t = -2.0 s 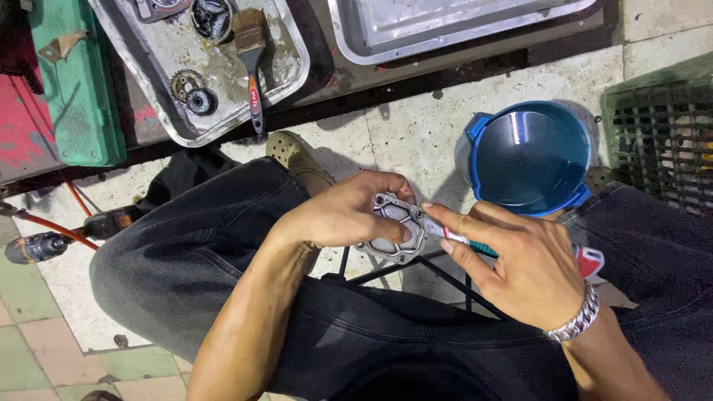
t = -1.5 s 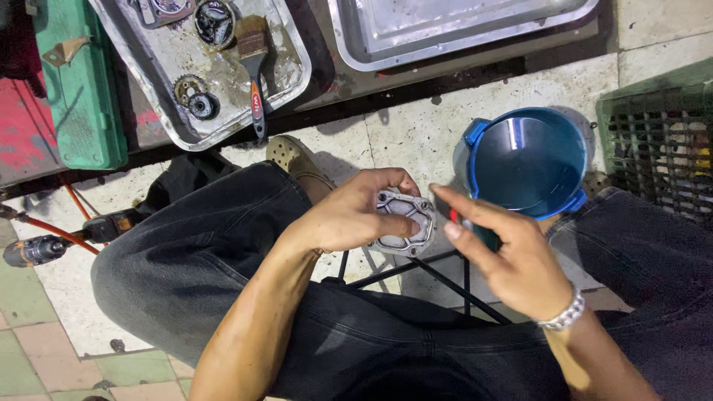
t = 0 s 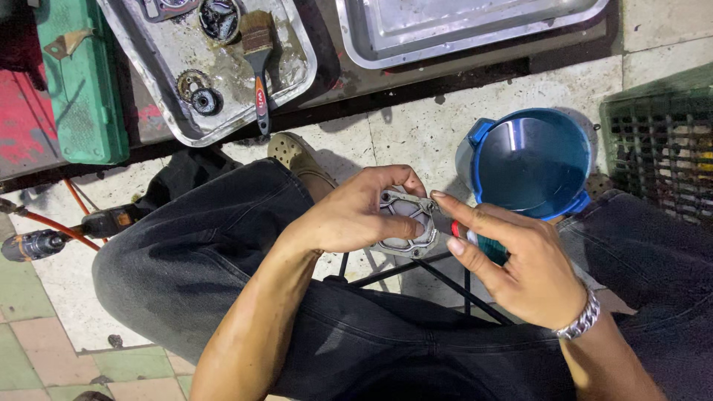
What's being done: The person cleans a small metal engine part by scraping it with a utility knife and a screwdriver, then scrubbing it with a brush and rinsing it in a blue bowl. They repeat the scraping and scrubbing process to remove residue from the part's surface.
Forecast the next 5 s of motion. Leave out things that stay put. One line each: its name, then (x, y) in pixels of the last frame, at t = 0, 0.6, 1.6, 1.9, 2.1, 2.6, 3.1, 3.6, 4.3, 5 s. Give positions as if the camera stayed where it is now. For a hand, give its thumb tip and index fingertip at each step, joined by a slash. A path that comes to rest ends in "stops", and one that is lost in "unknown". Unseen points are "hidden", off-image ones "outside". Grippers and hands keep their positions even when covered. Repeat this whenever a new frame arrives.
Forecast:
small ribbed metal engine cover: (405, 224) (408, 220) (420, 193) (422, 188) (423, 188) (427, 191) (445, 189) (455, 195) (455, 188) (464, 177)
teal and red utility knife: (488, 244) (493, 236) (504, 230) (509, 224) (508, 224) (506, 223) (521, 216) (518, 212) (517, 212) (525, 203)
left hand: (422, 235)/(423, 203) (425, 227)/(425, 198) (415, 199)/(426, 166) (412, 194)/(424, 158) (413, 194)/(427, 158) (436, 190)/(434, 167) (423, 158)/(426, 133) (443, 184)/(447, 171) (442, 178)/(430, 166) (445, 190)/(452, 160)
right hand: (448, 242)/(440, 198) (457, 231)/(450, 187) (481, 203)/(465, 190) (473, 209)/(466, 193) (472, 209)/(467, 192) (466, 210)/(467, 185) (483, 200)/(484, 182) (479, 194)/(480, 165) (479, 195)/(482, 167) (496, 182)/(495, 157)

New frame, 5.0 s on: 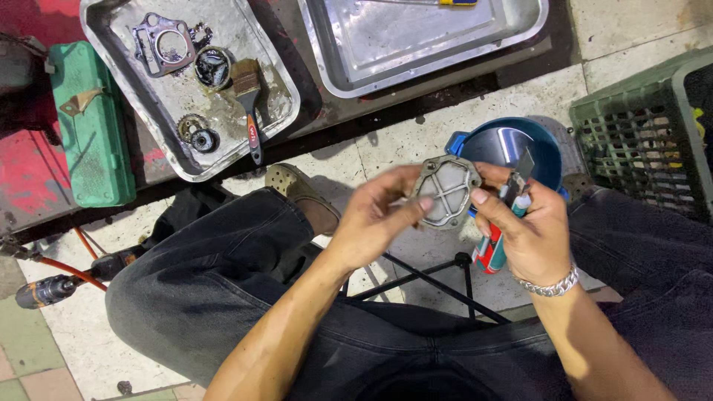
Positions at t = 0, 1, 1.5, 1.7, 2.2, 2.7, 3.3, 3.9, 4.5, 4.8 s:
small ribbed metal engine cover: (447, 193) (430, 198) (428, 203) (427, 206) (424, 211) (426, 216) (426, 217) (427, 215) (412, 188) (376, 150)
teal and red utility knife: (506, 213) (504, 208) (507, 209) (505, 204) (502, 211) (504, 211) (504, 218) (484, 218) (471, 203) (407, 74)
left hand: (429, 206)/(434, 179) (438, 215)/(428, 196) (434, 219)/(427, 203) (435, 222)/(430, 209) (434, 228)/(429, 211) (433, 234)/(428, 220) (434, 236)/(428, 221) (438, 232)/(432, 211) (420, 199)/(415, 190) (382, 154)/(379, 144)
right hand: (476, 195)/(474, 172) (458, 197)/(461, 188) (458, 202)/(457, 188) (459, 194)/(457, 192) (453, 197)/(453, 190) (455, 198)/(457, 196) (456, 205)/(455, 198) (439, 203)/(455, 193) (440, 182)/(442, 165) (396, 57)/(411, 40)

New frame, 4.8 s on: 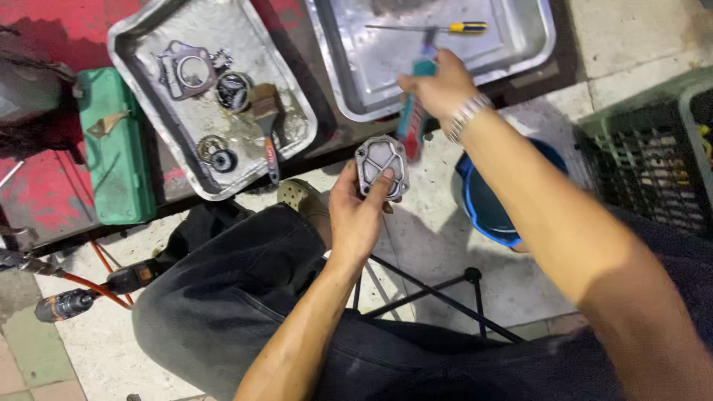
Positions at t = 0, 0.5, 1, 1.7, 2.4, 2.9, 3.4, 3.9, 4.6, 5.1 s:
small ribbed metal engine cover: (382, 168) (402, 151) (425, 156) (436, 206) (433, 203) (431, 204) (425, 202) (429, 204) (438, 211) (441, 224)
teal and red utility knife: (417, 100) (376, 80) stops
yellow-handled screwdriver: (437, 28) (461, 34) (621, 100) (556, 314) (549, 313) (552, 310) (537, 320) (532, 316) (555, 298) (595, 283)
left hand: (389, 173)/(386, 162) (360, 142)/(395, 149) (422, 175)/(425, 156) (439, 201)/(424, 187) (440, 200)/(436, 175) (437, 201)/(434, 175) (430, 197)/(427, 170) (437, 205)/(433, 173) (451, 229)/(437, 178) (453, 245)/(447, 195)
right hand: (402, 80)/(416, 64) (471, 44)/(479, 25) (576, 158)/(553, 152) (483, 242)/(501, 238) (481, 233)/(493, 236) (479, 227)/(492, 231) (474, 240)/(486, 244) (472, 234)/(483, 236) (478, 227)/(491, 229) (488, 246)/(494, 243)

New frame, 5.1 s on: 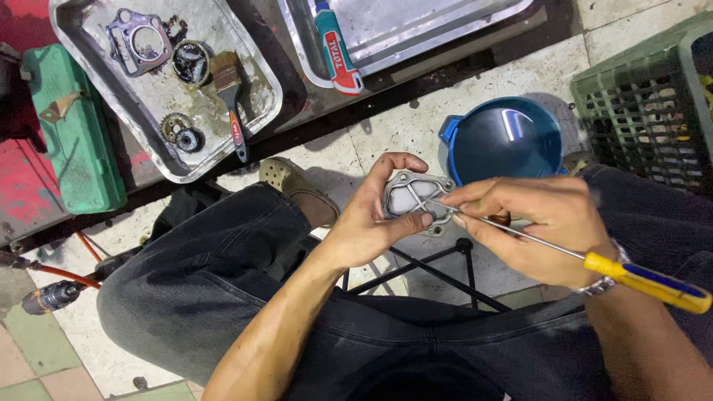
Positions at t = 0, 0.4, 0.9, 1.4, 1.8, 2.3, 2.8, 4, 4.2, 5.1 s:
small ribbed metal engine cover: (419, 202) (420, 205) (420, 207) (422, 202) (430, 205) (432, 211) (434, 212) (435, 207) (433, 208) (431, 226)
yellow-handled screwdriver: (574, 254) (573, 256) (574, 249) (552, 268) (537, 285) (553, 274) (547, 278) (542, 279) (554, 263) (579, 231)
left hand: (432, 223)/(424, 170) (430, 227)/(425, 174) (429, 226)/(429, 176) (435, 239)/(430, 170) (436, 250)/(441, 173) (440, 256)/(444, 174) (441, 259)/(447, 176) (440, 255)/(445, 174) (438, 252)/(444, 172) (436, 273)/(451, 188)
right hand: (465, 222)/(471, 218) (463, 218)/(471, 217) (463, 225)/(468, 224) (445, 217)/(460, 220) (439, 215)/(456, 224) (447, 213)/(469, 219) (446, 217)/(464, 223) (440, 215)/(458, 219) (445, 223)/(463, 228) (458, 234)/(474, 239)

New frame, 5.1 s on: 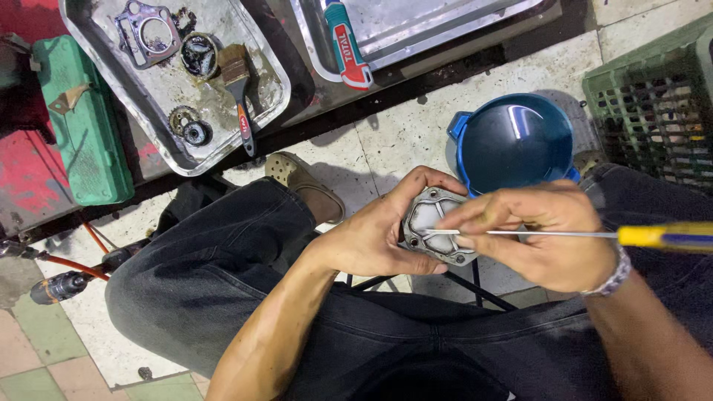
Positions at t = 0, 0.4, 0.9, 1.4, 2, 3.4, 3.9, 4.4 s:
small ribbed metal engine cover: (439, 225) (439, 222) (437, 212) (439, 213) (440, 209) (413, 184) stops
yellow-handled screwdriver: (596, 234) (585, 246) (598, 241) (606, 254) (618, 268) (568, 305) (567, 305) (525, 317)
left hand: (443, 273)/(461, 186) (442, 268)/(457, 185) (435, 264)/(452, 176) (438, 259)/(457, 176) (439, 251)/(450, 174) (427, 215)/(398, 153) (431, 215)/(401, 152) (435, 218)/(401, 151)
right hand: (467, 233)/(484, 239) (460, 234)/(470, 235) (474, 250)/(489, 250) (472, 242)/(487, 243) (490, 251)/(501, 251) (463, 221)/(472, 222) (468, 213)/(478, 217) (463, 211)/(473, 223)

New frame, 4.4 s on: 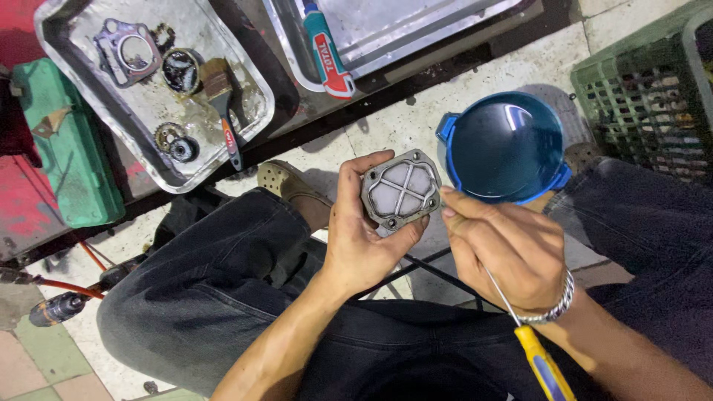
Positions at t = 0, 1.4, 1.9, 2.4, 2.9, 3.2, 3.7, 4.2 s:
small ribbed metal engine cover: (401, 190) (252, 127) (258, 126) stops
yellow-handled screwdriver: (511, 313) (374, 30) stops
paintbrush with black and red handle: (223, 113) (281, 115) (252, 77) (259, 100) (246, 117) (254, 110) (249, 111) (241, 113)
left hand: (423, 220)/(388, 156) (257, 153)/(251, 102) (264, 148)/(243, 105) (267, 145)/(244, 109) (269, 144)/(247, 109) (270, 144)/(247, 110) (269, 148)/(251, 112) (271, 149)/(253, 112)
right hand: (449, 212)/(459, 223) (293, 118)/(264, 113) (246, 80)/(248, 71) (277, 107)/(294, 107) (257, 129)/(258, 119) (274, 117)/(281, 115) (262, 118)/(264, 112) (270, 125)/(280, 117)

